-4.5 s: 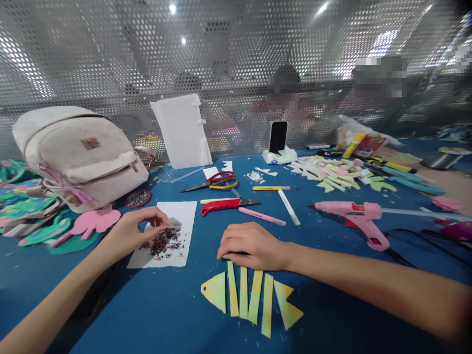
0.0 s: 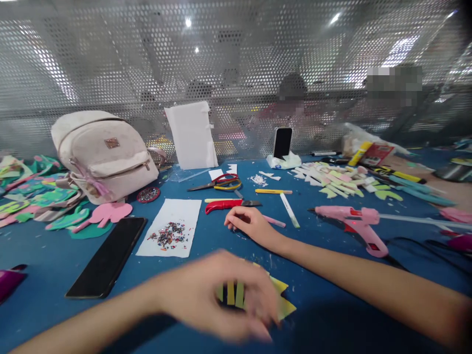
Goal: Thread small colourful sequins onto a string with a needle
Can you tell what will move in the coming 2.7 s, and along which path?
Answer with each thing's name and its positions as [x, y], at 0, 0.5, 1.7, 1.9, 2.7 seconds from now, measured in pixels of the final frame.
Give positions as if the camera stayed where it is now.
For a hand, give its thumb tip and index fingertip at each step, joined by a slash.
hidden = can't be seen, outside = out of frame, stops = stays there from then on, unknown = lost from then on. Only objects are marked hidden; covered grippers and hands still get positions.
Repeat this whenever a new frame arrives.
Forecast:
left hand: [258, 324]/[259, 314] [177, 231]/[176, 235] [178, 231]/[177, 236] [175, 228]/[176, 234] [175, 234]/[175, 239]

